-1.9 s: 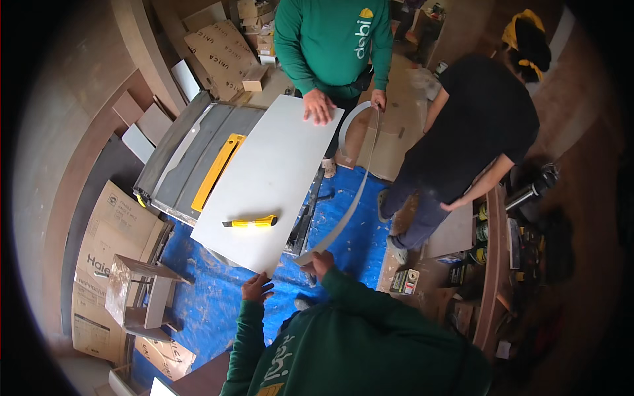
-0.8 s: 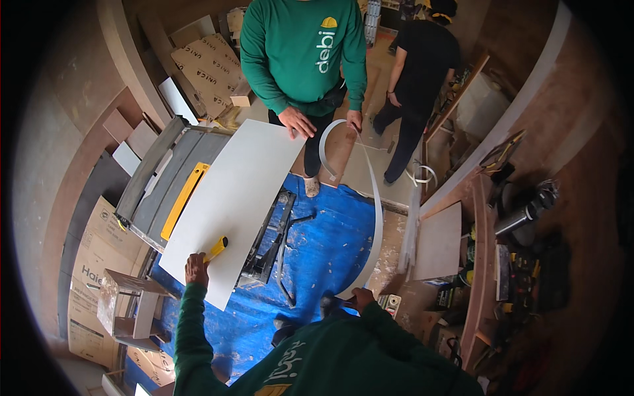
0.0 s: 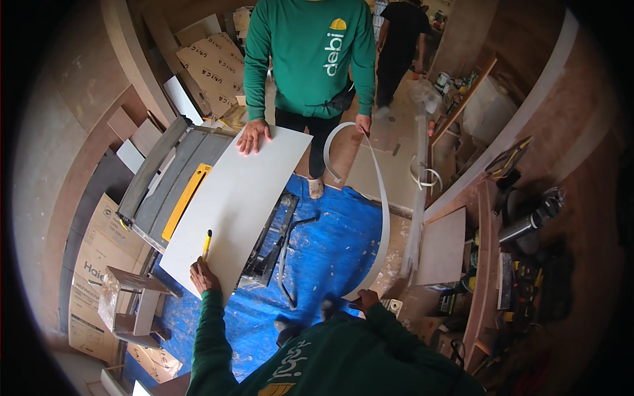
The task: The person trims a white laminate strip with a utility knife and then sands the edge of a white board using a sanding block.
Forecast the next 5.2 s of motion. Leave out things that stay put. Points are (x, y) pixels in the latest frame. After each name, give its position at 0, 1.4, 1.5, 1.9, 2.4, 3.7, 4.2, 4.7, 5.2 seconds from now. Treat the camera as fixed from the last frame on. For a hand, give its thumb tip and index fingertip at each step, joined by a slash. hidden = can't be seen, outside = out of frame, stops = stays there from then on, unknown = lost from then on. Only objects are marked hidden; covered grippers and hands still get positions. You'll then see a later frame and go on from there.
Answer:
white laminate strip: (382, 190) (382, 189) (384, 188) (388, 185) (384, 180) (363, 174) (362, 178) (367, 176) (379, 175)

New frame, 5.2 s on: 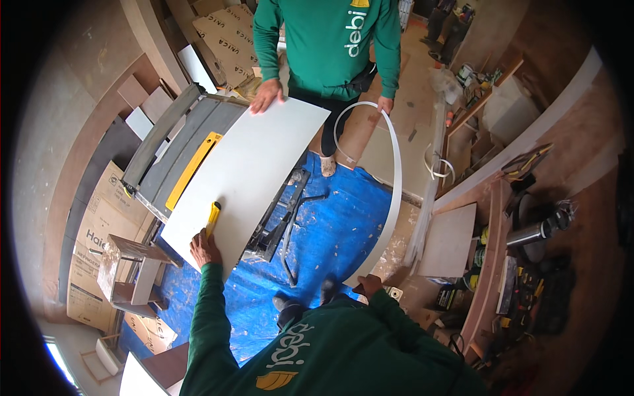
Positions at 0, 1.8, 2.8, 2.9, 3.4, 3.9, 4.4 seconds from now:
white laminate strip: (397, 158) (371, 160) (375, 182) (376, 181) (368, 167) (375, 174) (359, 151)
white rectangular board: (244, 178) (228, 189) (239, 188) (238, 188) (233, 194) (223, 201) (220, 203)
left hand: (210, 237)/(204, 230) (230, 272)/(214, 260) (228, 275)/(229, 268) (228, 276)/(230, 269) (230, 280)/(230, 270) (235, 296)/(226, 282) (238, 301)/(230, 282)
right hand: (358, 278)/(357, 280) (331, 292)/(330, 287) (326, 301)/(323, 298) (325, 302)/(322, 299) (326, 301)/(325, 296) (332, 304)/(331, 299) (332, 305)/(330, 300)

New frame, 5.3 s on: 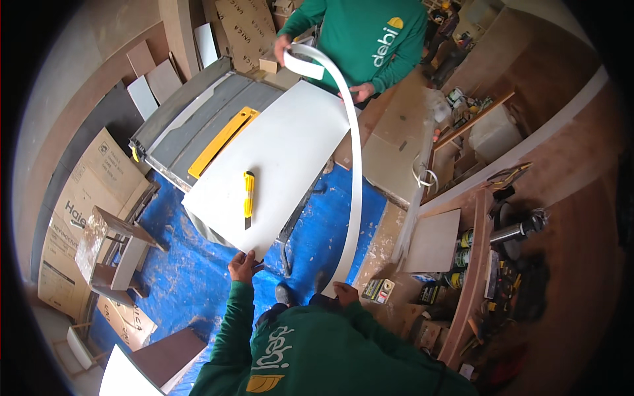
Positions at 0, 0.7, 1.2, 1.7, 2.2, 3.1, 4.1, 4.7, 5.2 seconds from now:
white laminate strip: (355, 134) (342, 139) (342, 136) (341, 133) (357, 140) (363, 128) (431, 230) (435, 229) (422, 227)
left hand: (252, 252)/(253, 249) (250, 257)/(253, 251) (249, 257)/(251, 252) (302, 290)/(294, 277) (327, 278)/(325, 272) (398, 274)/(400, 269) (310, 234)/(317, 235) (305, 260)/(312, 252) (293, 274)/(298, 268)
right hand: (336, 288)/(334, 284) (336, 284)/(335, 281) (332, 285)/(330, 281) (327, 282)/(324, 279) (342, 280)/(337, 273) (394, 207)/(386, 209) (451, 222)/(446, 218) (466, 216)/(460, 207) (451, 213)/(446, 205)

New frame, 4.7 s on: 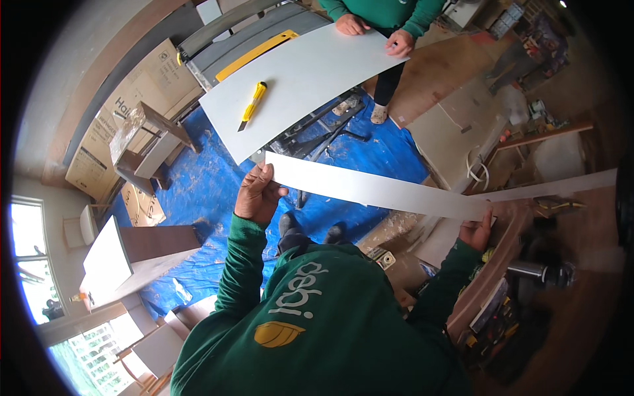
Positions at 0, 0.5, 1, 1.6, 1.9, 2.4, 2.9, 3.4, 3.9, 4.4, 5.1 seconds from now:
white laminate strip: (436, 202) (423, 193) (425, 195) (431, 200) (440, 206) (436, 201) (436, 189) (434, 179) (441, 178) (450, 166) (406, 156)
left hand: (265, 168)/(275, 163) (257, 183)/(265, 180) (252, 192)/(260, 190) (264, 194)/(270, 198) (256, 196)/(259, 191) (267, 204)/(259, 185) (261, 200)/(258, 190) (265, 200)/(260, 181) (269, 211)/(260, 185) (263, 199)/(263, 186) (260, 172)/(268, 181)
right hand: (489, 214)/(486, 200) (472, 201)/(469, 189) (456, 200)/(456, 200) (448, 204)/(447, 202) (455, 200)/(450, 205) (446, 200)/(449, 187) (445, 187)/(445, 178) (463, 177)/(458, 169) (475, 178)/(467, 166) (480, 173)/(466, 154) (430, 147)/(429, 152)

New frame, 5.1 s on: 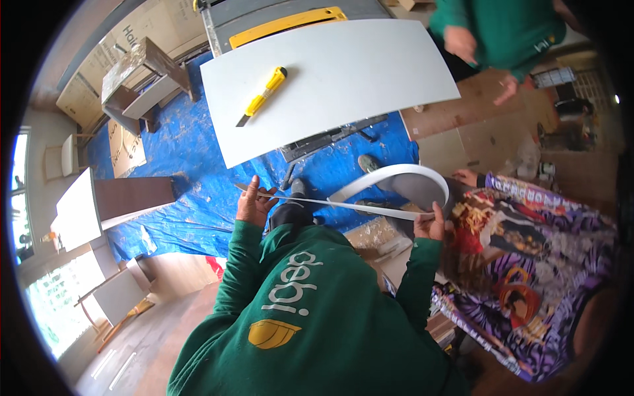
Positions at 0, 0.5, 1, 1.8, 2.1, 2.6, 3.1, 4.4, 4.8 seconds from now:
white laminate strip: (411, 215) (385, 162) (396, 126) (403, 115) (405, 111) (421, 112) (418, 112) (427, 111) (432, 113)
left hand: (253, 179)/(259, 188) (225, 170)/(238, 167) (209, 166)/(199, 178) (244, 169)/(240, 172) (251, 176)/(238, 176) (236, 186)/(227, 188) (223, 194)/(216, 194) (226, 187)/(222, 185) (227, 182)/(223, 182)
right hand: (437, 204)/(434, 208) (411, 160)/(404, 161) (419, 119)/(412, 119) (446, 98)/(440, 99) (443, 96)/(438, 97) (448, 97)/(442, 100) (450, 95)/(446, 94) (459, 93)/(471, 84) (461, 96)/(457, 93)

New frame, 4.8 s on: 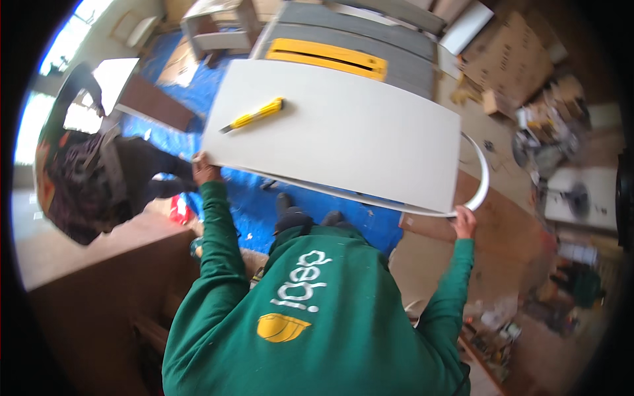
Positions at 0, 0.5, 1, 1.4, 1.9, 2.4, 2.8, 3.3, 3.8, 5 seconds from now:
left hand: (201, 153)/(200, 151) (198, 160)/(187, 154) (188, 158)/(182, 154) (190, 158)/(180, 151) (195, 157)/(188, 152) (193, 159)/(187, 155) (184, 154)/(188, 151) (195, 157)/(188, 152) (199, 161)/(198, 156) (204, 154)/(198, 152)
right hand: (457, 213)/(456, 207) (448, 214)/(449, 208) (443, 215)/(448, 210) (443, 215)/(448, 210) (446, 216)/(448, 211) (444, 217)/(447, 214) (444, 217)/(446, 213) (444, 217)/(446, 213) (446, 215)/(448, 210) (449, 212)/(450, 211)

